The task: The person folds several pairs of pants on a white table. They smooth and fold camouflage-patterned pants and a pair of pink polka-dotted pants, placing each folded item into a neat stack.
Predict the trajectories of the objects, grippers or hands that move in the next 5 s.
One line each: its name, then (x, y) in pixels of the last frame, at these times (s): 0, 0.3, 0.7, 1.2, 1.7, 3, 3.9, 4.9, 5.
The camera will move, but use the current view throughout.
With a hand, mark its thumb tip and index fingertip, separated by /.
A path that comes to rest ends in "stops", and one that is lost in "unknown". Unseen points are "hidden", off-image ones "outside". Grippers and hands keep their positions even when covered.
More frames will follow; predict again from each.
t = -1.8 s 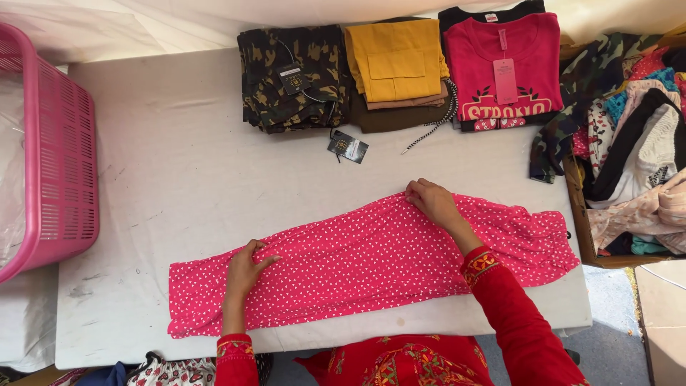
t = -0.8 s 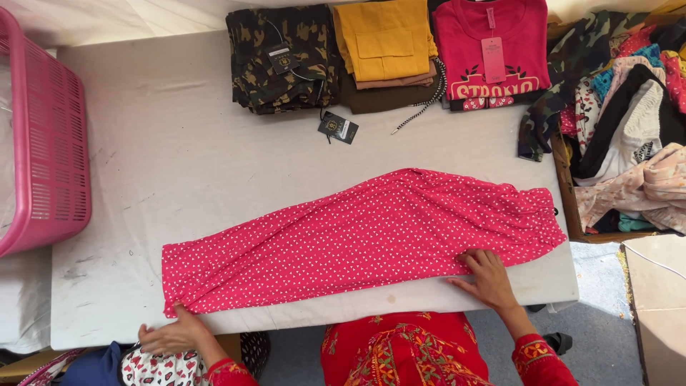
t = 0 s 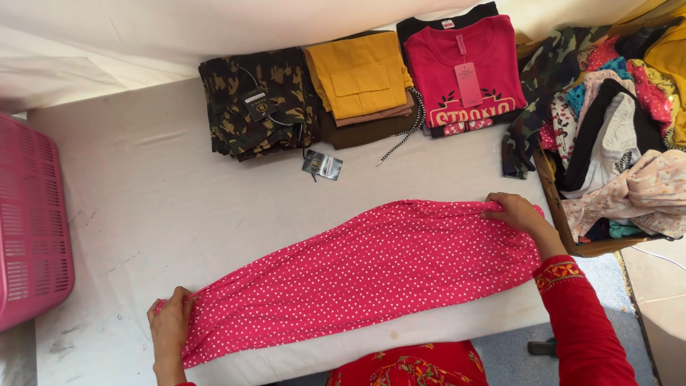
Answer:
pink polka-dot pants: (367, 270) (349, 234) (350, 229) (345, 227) (361, 241) stops
left hand: (192, 298)/(190, 299) (181, 250)/(181, 250) (180, 318)/(161, 337) (157, 299)/(141, 304) (148, 313)/(136, 317) (192, 259)/(152, 253) (166, 315)/(152, 324) (170, 282)/(169, 277) (167, 281)/(166, 276)
right hand: (483, 214)/(487, 204) (479, 178)/(484, 170) (550, 222)/(569, 225) (527, 212)/(528, 205) (522, 221)/(553, 217) (459, 219)/(475, 207) (334, 225)/(332, 200) (342, 194)/(342, 190) (341, 191)/(342, 189)

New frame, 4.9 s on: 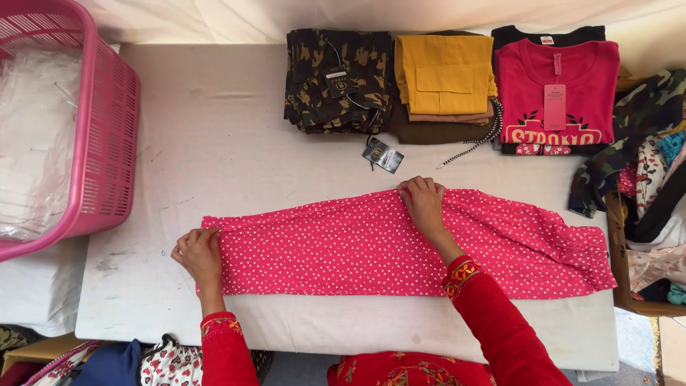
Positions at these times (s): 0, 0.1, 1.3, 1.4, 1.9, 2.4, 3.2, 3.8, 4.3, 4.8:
pink polka-dot pants: (405, 244) (404, 244) (386, 245) (391, 245) (400, 244) (438, 240) (442, 239) (446, 245) (477, 246) (486, 253)
left hand: (218, 235)/(218, 230) (215, 234)/(216, 229) (205, 249)/(199, 257) (207, 250)/(199, 259) (211, 250)/(204, 257) (316, 248)/(300, 235) (330, 316)/(336, 278) (274, 259)/(246, 250) (381, 269)/(373, 259) (393, 271)/(383, 243)
right hand: (400, 191)/(401, 187) (400, 188)/(401, 186) (585, 212)/(597, 216) (581, 213)/(609, 209) (439, 216)/(453, 189) (405, 251)/(413, 225) (407, 249)/(412, 224) (404, 250)/(410, 226) (365, 233)/(362, 231) (398, 247)/(412, 221)

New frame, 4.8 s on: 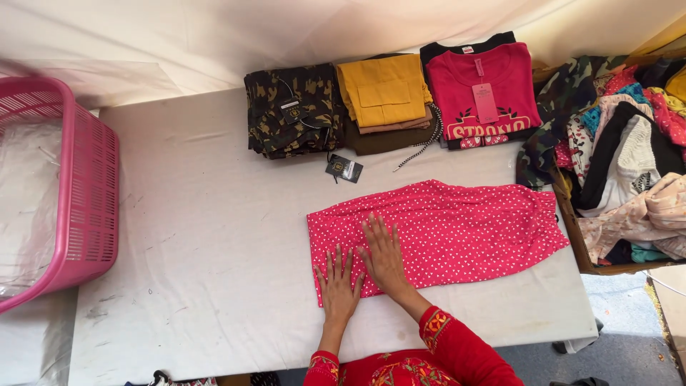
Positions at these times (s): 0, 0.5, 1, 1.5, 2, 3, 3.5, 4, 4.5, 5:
pink polka-dot pants: (435, 236) (431, 237) (430, 243) (434, 244) (418, 250) (449, 237) (441, 235) (440, 240) (406, 225) (394, 238)
left hand: (363, 273)/(350, 249) (326, 265)/(318, 255) (391, 269)/(376, 239) (398, 285)/(387, 255) (359, 256)/(342, 234) unknown
right hand: (359, 247)/(365, 220) (351, 260)/(358, 232) (381, 237)/(365, 239) (401, 247)/(413, 220) (377, 247)/(388, 227) (455, 235)/(469, 214) (452, 234)/(467, 213) (460, 232)/(461, 236) (422, 263)/(417, 239) (405, 242)/(409, 220)

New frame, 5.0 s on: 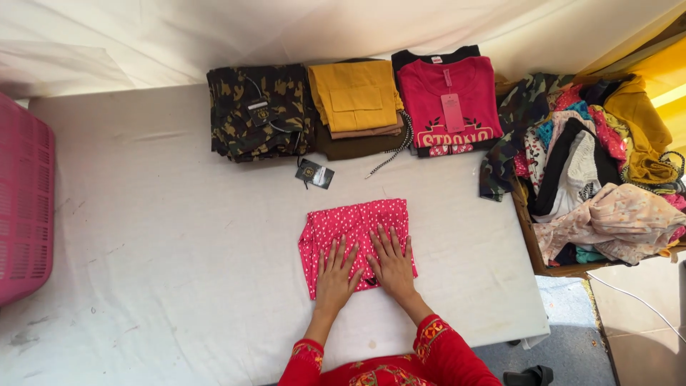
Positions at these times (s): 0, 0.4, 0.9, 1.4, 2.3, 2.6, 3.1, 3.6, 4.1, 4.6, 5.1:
pink polka-dot pants: (358, 247) (358, 247) (358, 247) (359, 244) (379, 251) (377, 259) (373, 266) (376, 265) (377, 210) (360, 221) (262, 231)
left hand: (364, 266)/(356, 241) (355, 237)/(347, 218) (359, 236)/(344, 213) (390, 274)/(381, 244) (354, 275)/(329, 250) (347, 277)/(331, 263) (406, 317)/(395, 283) (360, 279)/(323, 278) (346, 229)/(336, 218) (345, 232)/(326, 224) (246, 254)/(219, 242)
right hand: (369, 251)/(373, 228) (357, 236)/(360, 215) (373, 224)/(391, 199) (427, 263)/(425, 251) (421, 259)/(403, 251) (436, 257)/(410, 255) (425, 251)/(410, 258) (403, 274)/(412, 258) (404, 225)/(411, 206) (386, 230)/(393, 217) (282, 243)/(291, 220)

